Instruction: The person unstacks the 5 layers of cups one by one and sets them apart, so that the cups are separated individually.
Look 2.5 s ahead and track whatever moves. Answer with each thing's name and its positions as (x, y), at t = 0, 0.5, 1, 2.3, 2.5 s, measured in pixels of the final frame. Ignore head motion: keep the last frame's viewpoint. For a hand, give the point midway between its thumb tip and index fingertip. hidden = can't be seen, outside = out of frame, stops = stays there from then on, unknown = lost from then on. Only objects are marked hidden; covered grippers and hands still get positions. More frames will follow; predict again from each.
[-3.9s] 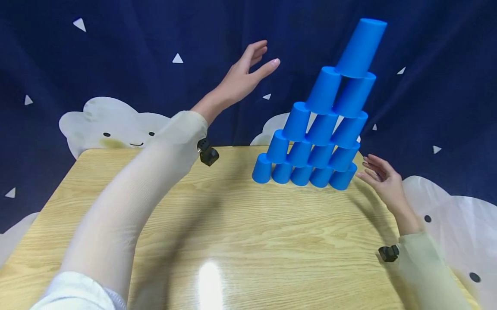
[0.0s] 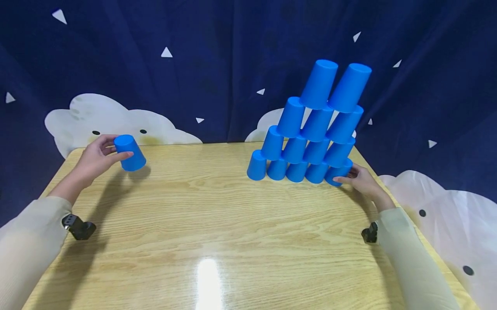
blue plastic cup: (130, 152) (116, 164) (107, 165) stops
left hand: (129, 143) (113, 154) (105, 157) (158, 110) (193, 98)

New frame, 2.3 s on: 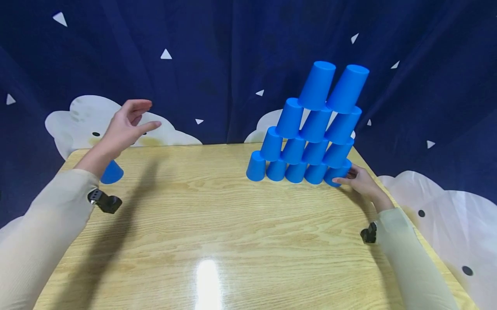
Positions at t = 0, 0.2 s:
left hand: (157, 111) (192, 99)

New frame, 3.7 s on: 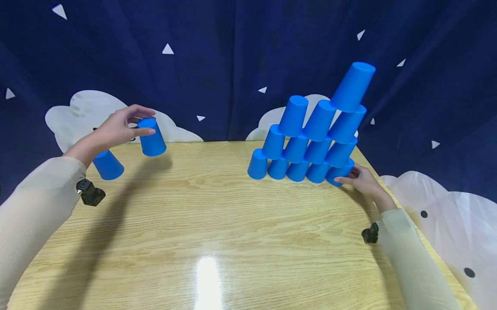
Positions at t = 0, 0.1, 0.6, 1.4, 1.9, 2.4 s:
blue plastic cup: (151, 138) (148, 140) (135, 156) (130, 162) (130, 164) hidden
left hand: (157, 121) (153, 126) (141, 143) (135, 149) (148, 139) (214, 108)

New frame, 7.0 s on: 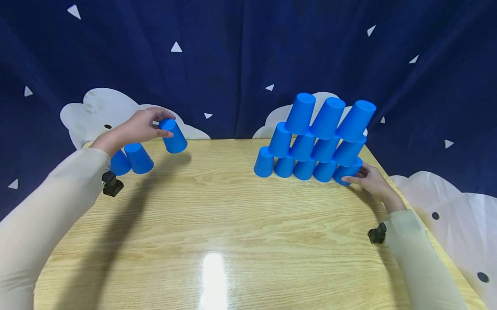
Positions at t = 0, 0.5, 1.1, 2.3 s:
blue plastic cup: (173, 136) (162, 152) (161, 154) (162, 158)
left hand: (176, 126) (167, 142) (166, 146) (202, 128)

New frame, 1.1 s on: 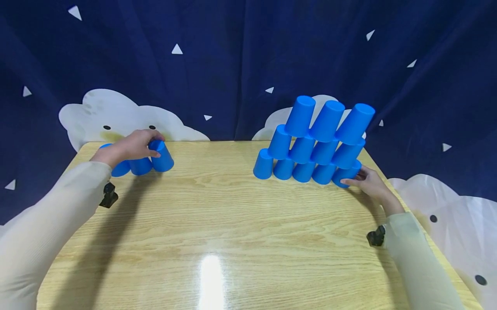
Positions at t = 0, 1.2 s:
left hand: (165, 147) (202, 129)

